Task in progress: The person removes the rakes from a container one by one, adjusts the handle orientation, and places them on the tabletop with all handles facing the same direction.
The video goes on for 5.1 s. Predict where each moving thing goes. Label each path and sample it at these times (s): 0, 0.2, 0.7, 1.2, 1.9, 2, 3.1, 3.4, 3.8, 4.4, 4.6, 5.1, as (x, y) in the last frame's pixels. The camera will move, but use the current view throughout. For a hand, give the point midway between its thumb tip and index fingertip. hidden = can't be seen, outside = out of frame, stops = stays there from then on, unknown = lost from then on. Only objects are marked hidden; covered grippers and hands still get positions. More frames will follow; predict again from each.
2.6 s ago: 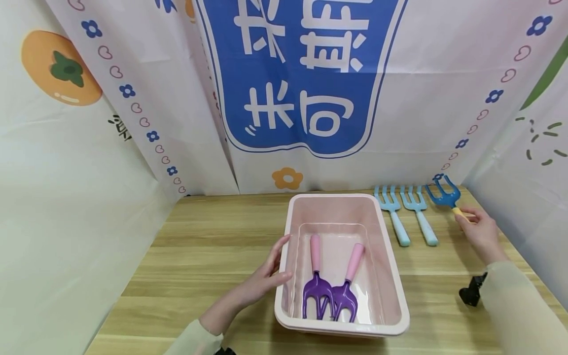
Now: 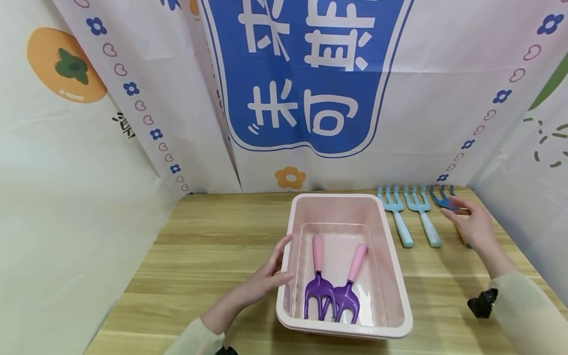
purple rake with pink handle: (350, 282) (350, 282) (350, 282) (350, 282) (350, 282) (350, 282) (351, 282) (353, 282) (355, 281) (358, 278) (359, 277) (361, 274)
right hand: (437, 202) (426, 200) (388, 203) (344, 222) (329, 251) (329, 253) (342, 273) (346, 274) (350, 274) (352, 271) (354, 270) (357, 266)

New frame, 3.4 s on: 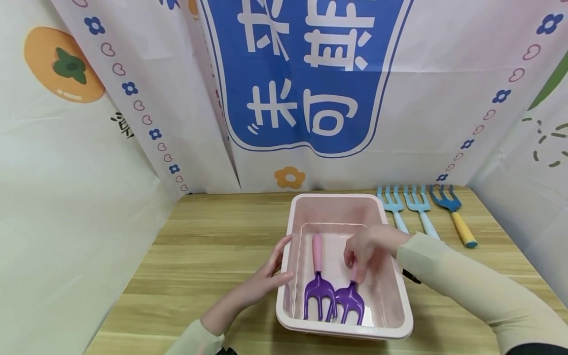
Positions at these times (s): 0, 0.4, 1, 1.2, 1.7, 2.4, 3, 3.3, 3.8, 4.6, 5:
purple rake with pink handle: (353, 282) (355, 281) (358, 278) (359, 277) (361, 274) (373, 255) (388, 240) (399, 232) (431, 231) (469, 254) (465, 266)
right hand: (346, 274) (350, 274) (352, 271) (353, 270) (357, 267) (370, 249) (385, 241) (395, 234) (426, 234) (462, 258) (459, 269)

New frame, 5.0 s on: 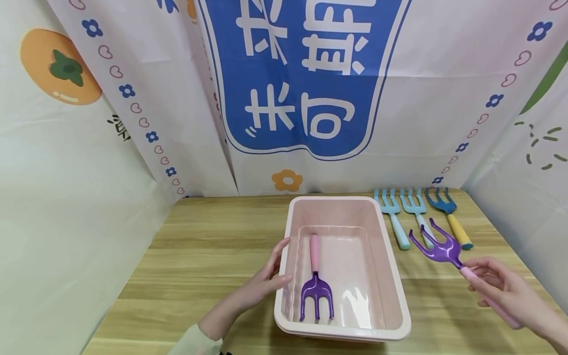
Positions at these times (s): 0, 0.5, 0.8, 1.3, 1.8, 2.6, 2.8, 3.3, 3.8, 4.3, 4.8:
purple rake with pink handle: (461, 267) (453, 276) (442, 286) (432, 292) (426, 293) (420, 289) stops
right hand: (456, 270) (445, 281) (436, 289) (425, 295) (419, 296) (413, 291) (413, 290) (413, 264) (394, 225) (341, 221) (318, 238)

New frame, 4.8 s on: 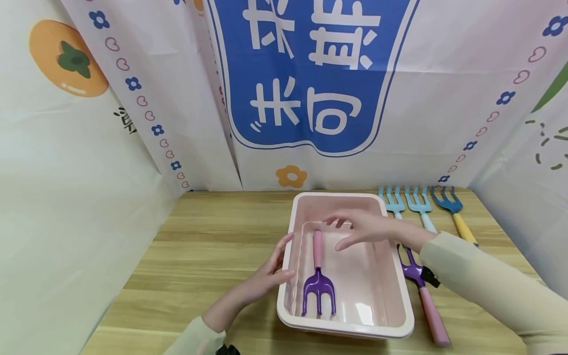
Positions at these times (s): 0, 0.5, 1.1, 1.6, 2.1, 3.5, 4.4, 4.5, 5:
purple rake with pink handle: (318, 268) (318, 268) (318, 268) (320, 269) (341, 271) (364, 280) (362, 271) (360, 267) (359, 247)
right hand: (322, 235) (313, 252) (311, 262) (317, 265) (333, 267) (356, 270) (357, 262) (356, 259) (356, 244)

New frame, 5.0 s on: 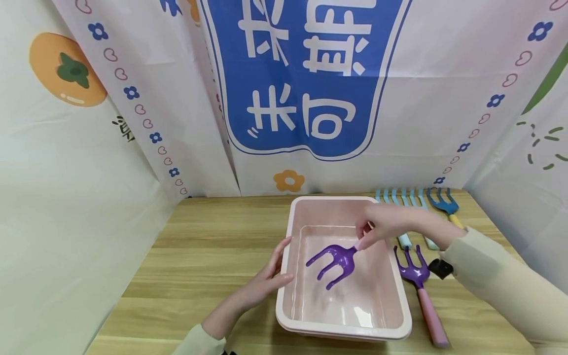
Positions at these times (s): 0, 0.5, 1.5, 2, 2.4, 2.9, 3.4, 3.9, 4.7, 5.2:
purple rake with pink handle: (356, 248) (367, 235) (452, 229) (472, 247) (470, 270) (470, 288) (465, 290) (461, 289) (455, 288) (454, 288)
right hand: (353, 246) (365, 237) (445, 232) (466, 251) (461, 272) (461, 287) (458, 286) (450, 285) (447, 283) (444, 267)

